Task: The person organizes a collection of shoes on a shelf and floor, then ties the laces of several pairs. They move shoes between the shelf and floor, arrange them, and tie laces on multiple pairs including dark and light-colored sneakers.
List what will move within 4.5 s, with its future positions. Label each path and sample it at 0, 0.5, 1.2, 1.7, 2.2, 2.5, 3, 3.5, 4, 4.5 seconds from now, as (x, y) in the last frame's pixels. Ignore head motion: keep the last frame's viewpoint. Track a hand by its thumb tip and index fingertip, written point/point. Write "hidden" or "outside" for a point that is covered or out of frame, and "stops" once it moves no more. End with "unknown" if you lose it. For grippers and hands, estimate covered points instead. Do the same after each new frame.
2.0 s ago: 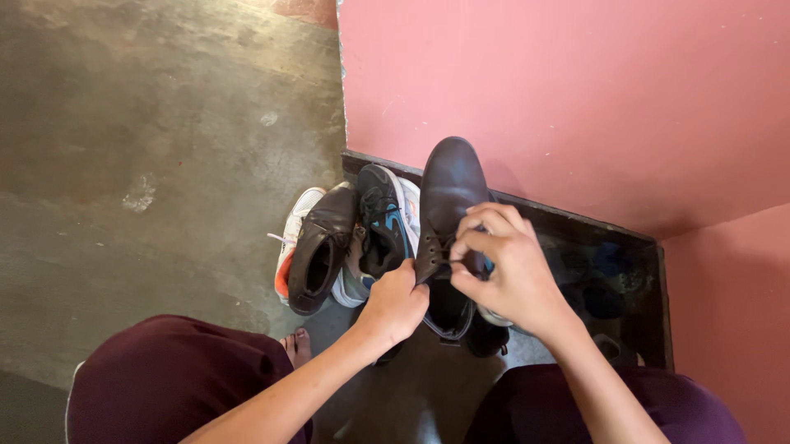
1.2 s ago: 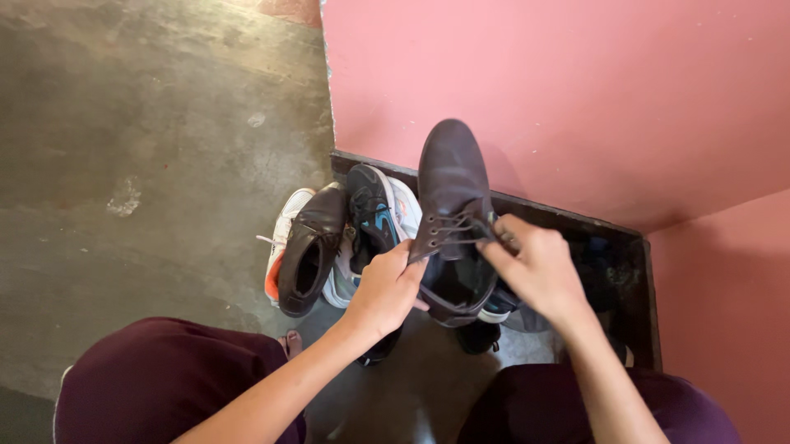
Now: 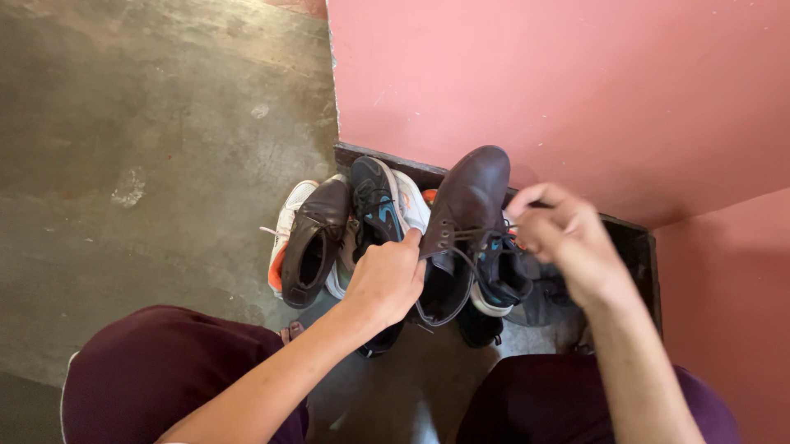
dark brown leather shoe: (459, 232) (473, 241) (456, 246) (442, 230) (451, 235) (445, 236) (448, 247) (457, 243) (450, 238) (366, 200)
dark brown shoelace: (479, 237) (531, 247) (458, 246) (475, 228) (458, 219) (473, 226) (466, 225) (582, 203) (603, 246) hidden
left hand: (420, 262)/(411, 243) (433, 264)/(427, 246) (420, 264)/(414, 250) (403, 243)/(393, 238) (414, 258)/(405, 245) (409, 258)/(399, 245) (411, 271)/(403, 251) (412, 259)/(403, 243) (405, 246)/(394, 237) (337, 207)/(329, 199)
right hand: (520, 220)/(512, 213) (582, 197)/(580, 199) (462, 258)/(462, 244) (695, 174)/(693, 183) (468, 219)/(475, 212) (536, 192)/(547, 183) (485, 217)/(493, 208) (681, 165)/(677, 160) outside/(777, 202) unknown

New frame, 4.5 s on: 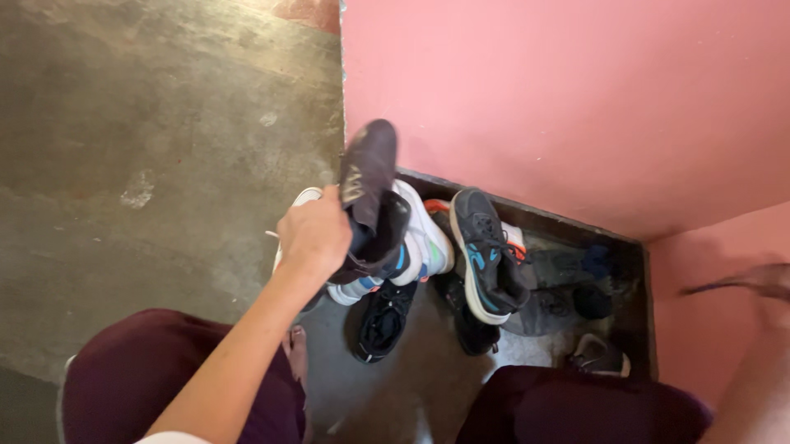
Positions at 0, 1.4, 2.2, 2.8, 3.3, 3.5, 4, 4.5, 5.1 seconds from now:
dark brown leather shoe: (370, 203) (200, 276) (146, 274) stops
dark brown leather shoe: (318, 244) (318, 244) (318, 244) (342, 248) (363, 226) (395, 216) (405, 217) (379, 250) (410, 264)
dark brown shoelace: hidden (91, 242) (147, 225) (167, 269) stops
dark brown shoelace: (323, 223) (323, 223) (323, 223) (323, 223) (392, 216) (407, 219) (426, 224) (381, 228) (411, 245)
left hand: (341, 210)/(334, 202) (201, 285)/(192, 295) (159, 235)/(173, 239) (195, 176)/(182, 164) (396, 242)/(384, 210) (414, 236)/(402, 210) (424, 230)/(422, 219) (382, 217)/(382, 211) (403, 230)/(402, 222)

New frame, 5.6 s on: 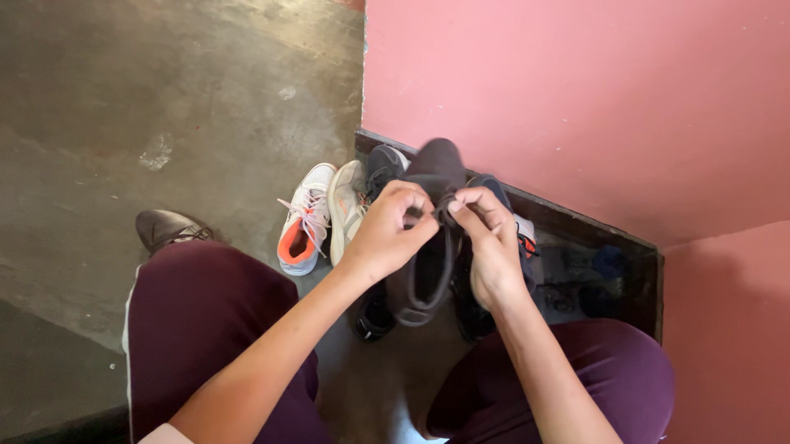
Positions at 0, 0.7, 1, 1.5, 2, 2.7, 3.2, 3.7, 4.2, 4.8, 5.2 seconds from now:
dark brown leather shoe: (428, 232) (447, 252) (445, 240) (432, 248) (444, 243) (436, 234) (440, 216) (443, 214) (453, 207) (446, 215) (441, 222)
dark brown shoelace: (442, 210) (472, 215) (475, 214) (497, 228) (449, 215) (452, 209) (454, 204) (458, 212) (518, 196) (505, 208) (521, 216)
left hand: (431, 217)/(427, 214) (426, 240)/(415, 221) (433, 264)/(420, 245) (422, 250)/(417, 239) (423, 248)/(420, 238) (435, 266)/(426, 261) (404, 216)/(396, 221) (399, 230)/(397, 232) (401, 232)/(403, 225) (398, 233)/(400, 223) (393, 231)/(395, 222)
right hand: (453, 208)/(452, 207) (466, 213)/(459, 214) (473, 215)/(465, 217) (514, 198)/(525, 222) (479, 204)/(474, 214) (439, 239)/(438, 272) (471, 229)/(467, 248) (462, 220)/(469, 211) (558, 182)/(573, 174) (536, 208)/(537, 208) (567, 208)/(560, 206)

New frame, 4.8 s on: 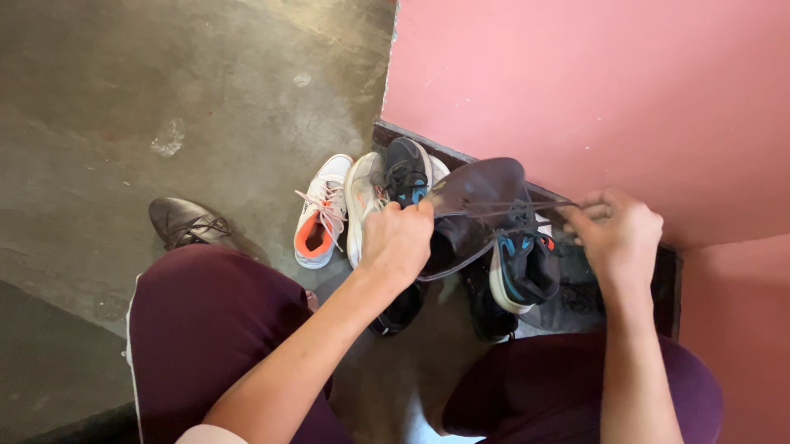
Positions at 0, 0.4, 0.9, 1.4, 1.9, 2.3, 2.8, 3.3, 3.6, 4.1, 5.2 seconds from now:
dark brown leather shoe: (467, 215) (461, 221) (474, 220) (484, 204) (458, 219) (458, 223) (462, 230) (464, 226) (451, 233) (460, 229) (454, 241)
dark brown shoelace: (525, 206) (542, 215) (497, 225) (506, 191) (509, 208) (481, 207) (495, 236) (550, 210) (587, 205) (598, 199) (476, 232)
right hand: (562, 209)/(563, 209) (595, 210)/(588, 208) (584, 203)/(599, 188) (529, 195)/(538, 196) (564, 191)/(564, 191) (494, 213)/(501, 205) (504, 219)/(497, 223) (588, 200)/(585, 202) (653, 179)/(650, 215) (677, 181)/(667, 204) (479, 242)/(487, 237)

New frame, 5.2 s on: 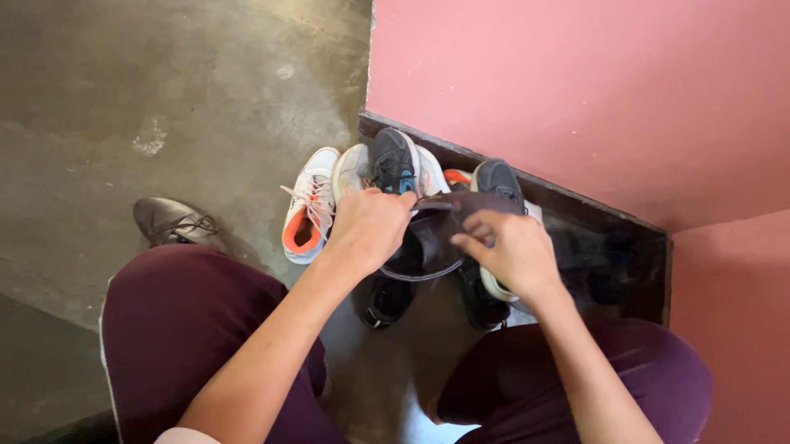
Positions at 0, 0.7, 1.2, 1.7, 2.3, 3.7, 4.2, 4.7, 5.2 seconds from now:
dark brown leather shoe: (438, 232) (422, 231) (431, 227) (398, 197) (412, 194) (246, 204) (234, 194) stops
dark brown shoelace: (459, 222) (533, 218) (553, 166) (589, 208) (500, 216) (472, 219) (220, 87) (278, 80) (236, 177)
black and blue sneaker: (395, 165) (395, 165) (395, 165) (395, 165) (395, 165) (395, 165) (395, 165) (395, 165) (404, 184)
left hand: (406, 215)/(401, 212) (382, 215)/(384, 211) (390, 213)/(382, 213) (355, 192)/(349, 196) (367, 188)/(363, 187) (250, 229)/(236, 237) (310, 155)/(314, 139) (261, 131)/(277, 135) (218, 181)/(227, 186)
right hand: (462, 232)/(471, 226) (590, 188)/(599, 181) (598, 169)/(596, 165) (789, 169)/(775, 167) (540, 217)/(555, 180) (461, 227)/(469, 226) (262, 44)/(261, 36) (355, 73)/(355, 62) (408, 214)/(437, 208)

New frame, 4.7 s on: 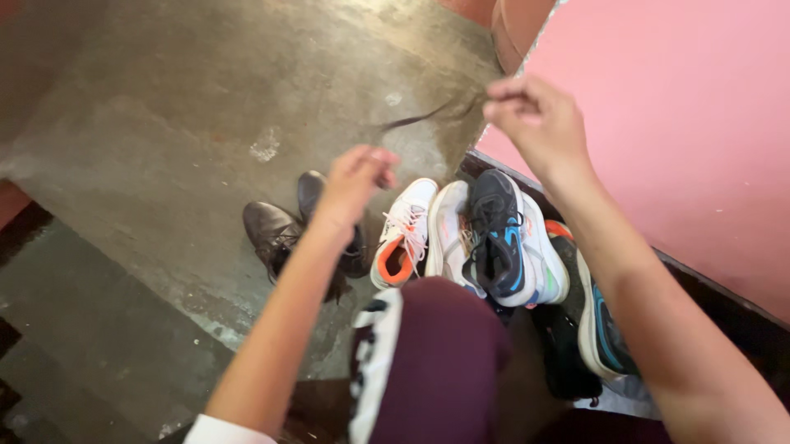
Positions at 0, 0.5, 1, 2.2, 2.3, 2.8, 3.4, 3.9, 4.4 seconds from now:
dark brown shoelace: (426, 117) (328, 188) (358, 192) stops
black and blue sneaker: (499, 234) (491, 221) (483, 224) (590, 289) (595, 306) (581, 273) (577, 304) (562, 314) (583, 321)
left hand: (381, 156)/(394, 162) (309, 188)/(315, 194) (363, 148)/(363, 143) (598, 270)/(591, 262) (603, 272)/(593, 263) (606, 276)/(595, 269) (586, 286)/(587, 277) (564, 305)/(558, 290) (595, 314)/(582, 293)
right hand: (494, 116)/(495, 105) (490, 251)/(519, 249) (486, 256)/(515, 238) (618, 306)/(633, 283) (635, 299)/(650, 278) (604, 287)/(617, 276) (603, 298)/(613, 288) (598, 313)/(607, 302) (627, 308)/(627, 298)

